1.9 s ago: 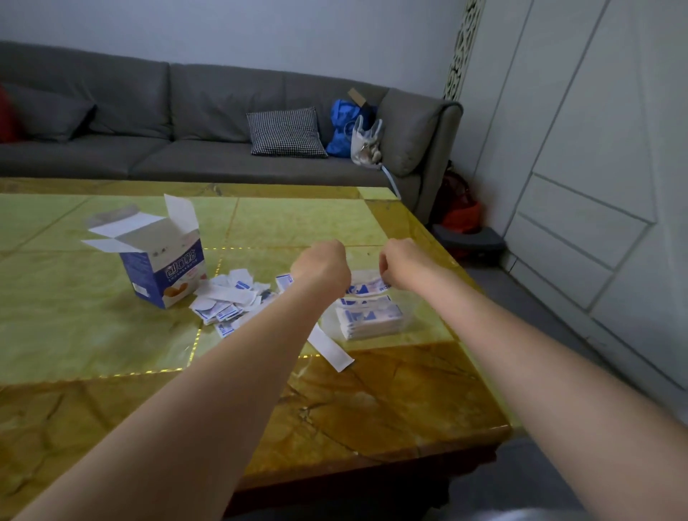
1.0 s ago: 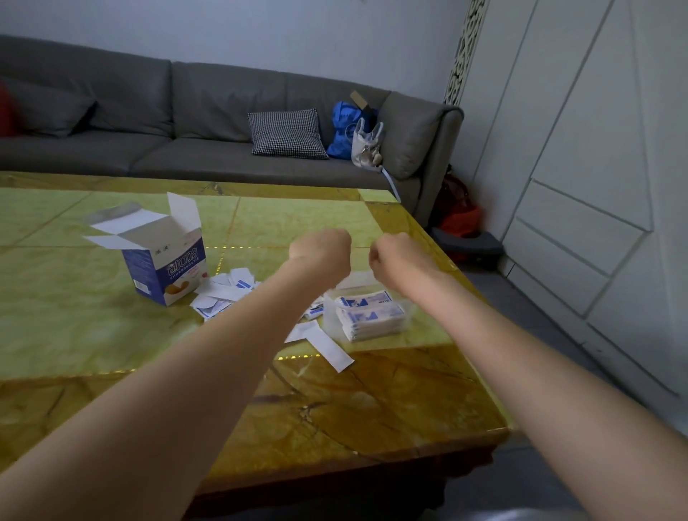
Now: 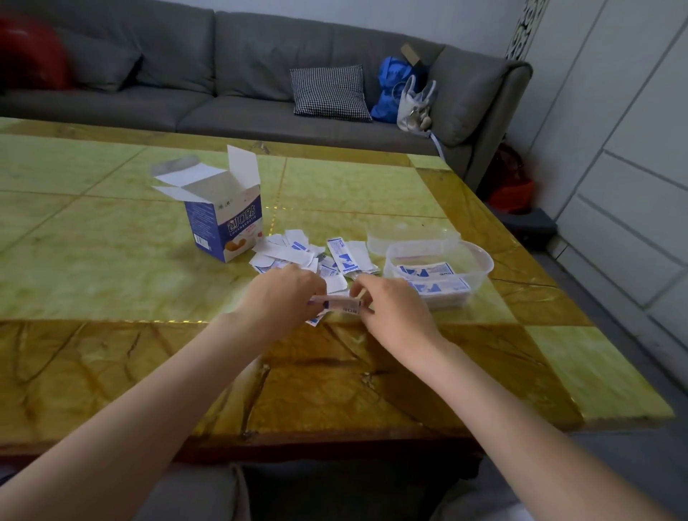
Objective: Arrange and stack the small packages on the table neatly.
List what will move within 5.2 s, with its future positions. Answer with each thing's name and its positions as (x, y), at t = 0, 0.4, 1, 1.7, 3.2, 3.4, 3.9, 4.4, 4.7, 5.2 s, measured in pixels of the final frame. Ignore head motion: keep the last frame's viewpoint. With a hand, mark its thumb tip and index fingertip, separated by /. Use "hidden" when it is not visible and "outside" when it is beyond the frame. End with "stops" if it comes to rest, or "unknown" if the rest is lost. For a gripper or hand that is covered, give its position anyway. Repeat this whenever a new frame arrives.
stack of blue and white bandage packets: (338, 305) (362, 290) (339, 317) (340, 263) (332, 313) (328, 325) (324, 284) (316, 312) (330, 316) (338, 312)
left hand: (324, 295)/(324, 289) (297, 268)/(303, 277) (318, 308)/(307, 292) (312, 267)/(313, 268) (312, 299)/(295, 277) (309, 309)/(308, 288) (305, 296)/(304, 301) (321, 317)/(315, 308) (309, 313)/(307, 305) (313, 305)/(317, 295)
right hand: (359, 299)/(348, 288) (362, 274)/(362, 269) (349, 301)/(338, 301) (344, 277)/(342, 275) (343, 306)/(334, 305) (338, 316)/(328, 315) (333, 279)/(332, 269) (324, 307)/(315, 302) (355, 313)/(351, 313) (360, 317)/(353, 315)

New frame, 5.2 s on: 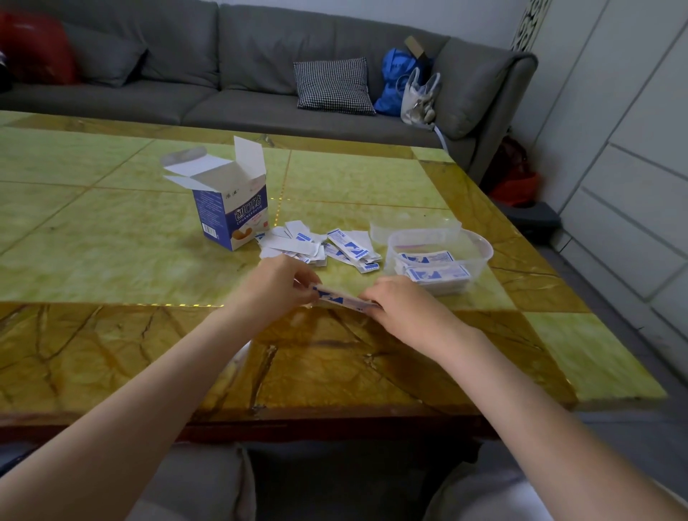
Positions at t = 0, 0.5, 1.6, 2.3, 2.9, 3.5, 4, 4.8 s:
stack of blue and white bandage packets: (342, 299) (339, 300) (433, 260) stops
stack of blue and white bandage packets: hidden hidden hidden hidden (341, 293) (363, 259) (358, 252) (350, 284)
loose pile of bandage packets: (313, 247) (313, 247) (313, 247) (329, 245) (308, 269) (286, 276) stops
left hand: (318, 290)/(321, 281) (312, 279)/(323, 274) (414, 232)/(407, 246) (319, 246)/(317, 232) (306, 297)/(319, 273) (316, 300)/(308, 287) (314, 249)/(313, 246) (292, 302)/(286, 283)
right hand: (362, 302)/(356, 301) (365, 295)/(348, 290) (459, 257)/(452, 252) (348, 238)/(337, 237) (339, 297)/(334, 289) (368, 258)/(369, 257) (355, 242)/(355, 248) (343, 274)/(336, 278)

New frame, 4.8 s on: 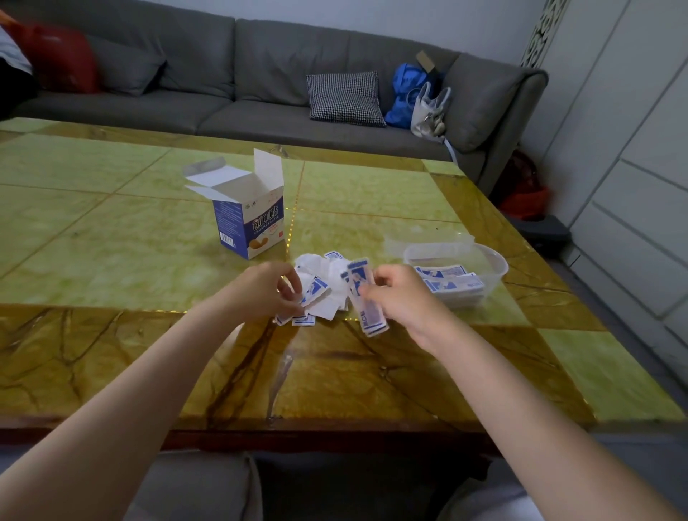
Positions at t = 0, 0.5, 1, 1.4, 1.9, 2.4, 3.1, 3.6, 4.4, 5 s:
stack of blue and white bandage packets: (365, 297) (347, 299) (347, 293) (355, 279) (360, 284) (358, 258) (339, 289) (340, 271) (354, 303) (342, 284)
left hand: (308, 312)/(302, 293) (321, 312)/(309, 279) (330, 280)/(326, 284) (329, 264)/(335, 273) (302, 260)/(307, 266) (336, 265)/(336, 267) (301, 290)/(290, 276) (322, 288)/(328, 277) (305, 312)/(295, 307) (324, 281)/(331, 266)
right hand: (359, 286)/(352, 290) (342, 291)/(348, 301) (345, 286)/(337, 283) (352, 274)/(349, 267) (353, 277)/(352, 268) (355, 251)/(353, 241) (355, 288)/(346, 291) (351, 273)/(343, 270) (369, 296)/(363, 300) (350, 279)/(343, 275)

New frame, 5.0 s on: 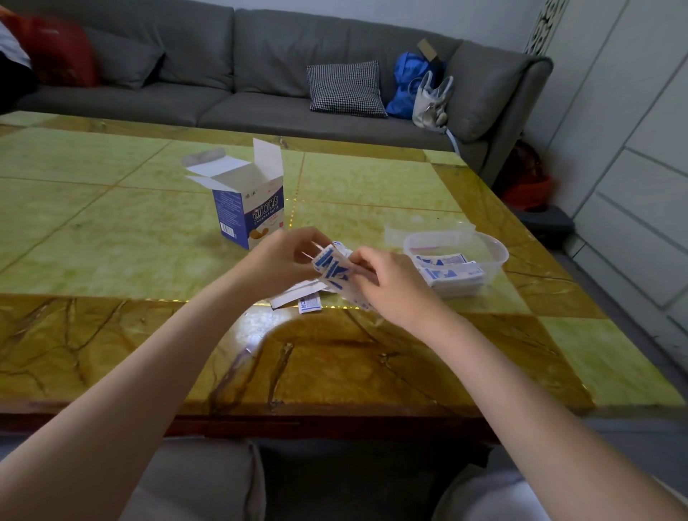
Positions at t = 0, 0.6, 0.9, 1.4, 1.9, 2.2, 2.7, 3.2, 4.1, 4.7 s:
stack of blue and white bandage packets: (342, 273) (325, 296) (331, 275) (351, 269) (364, 272) (365, 256) (339, 306) (340, 306) (345, 267) (353, 307)
left hand: (324, 269)/(331, 254) (285, 275)/(278, 265) (310, 280)/(307, 261) (300, 289)/(295, 283) (322, 262)/(325, 242) (327, 251)/(332, 249) (317, 296)/(305, 265) (300, 277)/(294, 272) (329, 294)/(326, 259) (335, 309)/(337, 294)
right hand: (350, 267)/(343, 263) (338, 283)/(329, 281) (346, 271)/(332, 268) (359, 280)/(354, 276) (356, 266)/(343, 256) (362, 256)/(354, 254) (366, 300)/(344, 297) (361, 295)/(339, 293) (372, 270)/(352, 249) (368, 313)/(367, 307)

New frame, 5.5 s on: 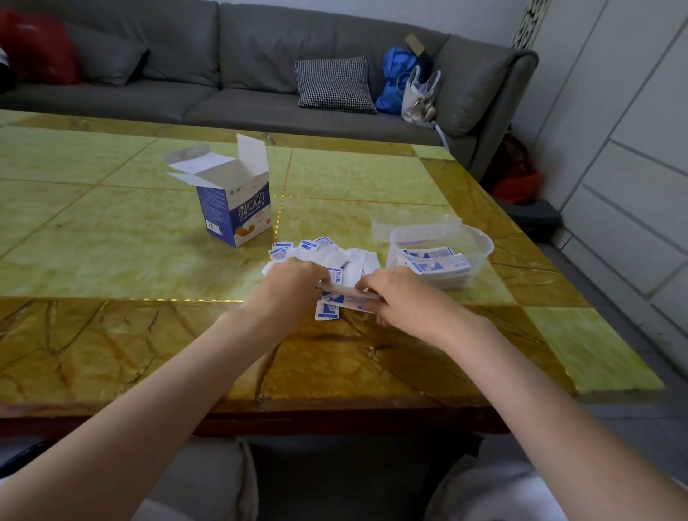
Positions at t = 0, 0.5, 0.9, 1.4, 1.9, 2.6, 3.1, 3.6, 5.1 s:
stack of blue and white bandage packets: (349, 297) (371, 246) (441, 234) (452, 252) (443, 251) (426, 249) stops
bunch of blue and white bandage packets: hidden (331, 296) (331, 296) (331, 296) (331, 296) (319, 298) (356, 278) (352, 294) (287, 259)
left hand: (318, 278)/(330, 269) (335, 247)/(335, 241) (414, 230)/(410, 218) (430, 235)/(406, 244) (378, 213)/(368, 227) (309, 294)/(312, 259) (300, 250)/(301, 243) (309, 261)/(313, 253) (299, 269)/(294, 260)
right hand: (370, 295)/(357, 291) (395, 243)/(388, 232) (451, 234)/(451, 226) (464, 249)/(456, 243) (399, 224)/(384, 231) (333, 282)/(331, 266) (353, 260)/(358, 264) (366, 283)/(354, 282) (349, 244)/(345, 222)

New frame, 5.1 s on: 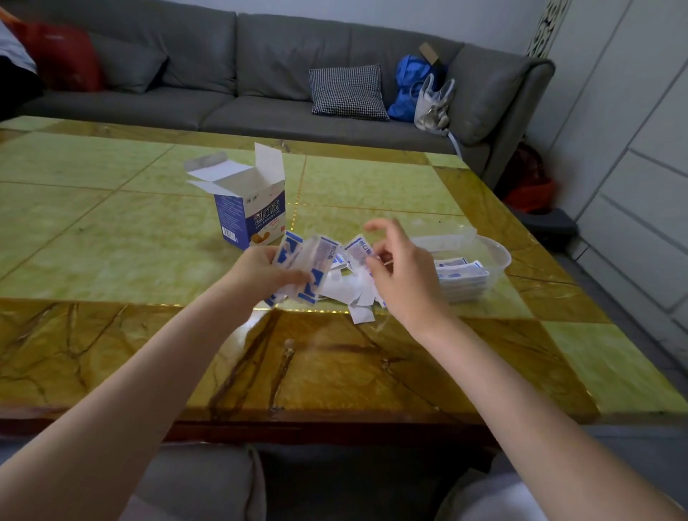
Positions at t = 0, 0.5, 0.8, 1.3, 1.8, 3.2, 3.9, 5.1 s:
bunch of blue and white bandage packets: (303, 269) (303, 291) (289, 275) (292, 265) (320, 262) (355, 293) (376, 257) (366, 309)
left hand: (314, 278)/(309, 269) (326, 286)/(327, 293) (310, 269)/(315, 274) (315, 280)/(315, 275) (336, 263)/(335, 266) (333, 285)/(331, 297) (358, 293)/(355, 286) (352, 295)/(345, 284)
right hand: (365, 254)/(361, 232) (350, 291)/(339, 292) (372, 280)/(353, 270) (372, 277)/(354, 268) (367, 260)/(372, 257) (360, 284)/(366, 288) (375, 248)/(373, 243) (384, 314)/(383, 312)

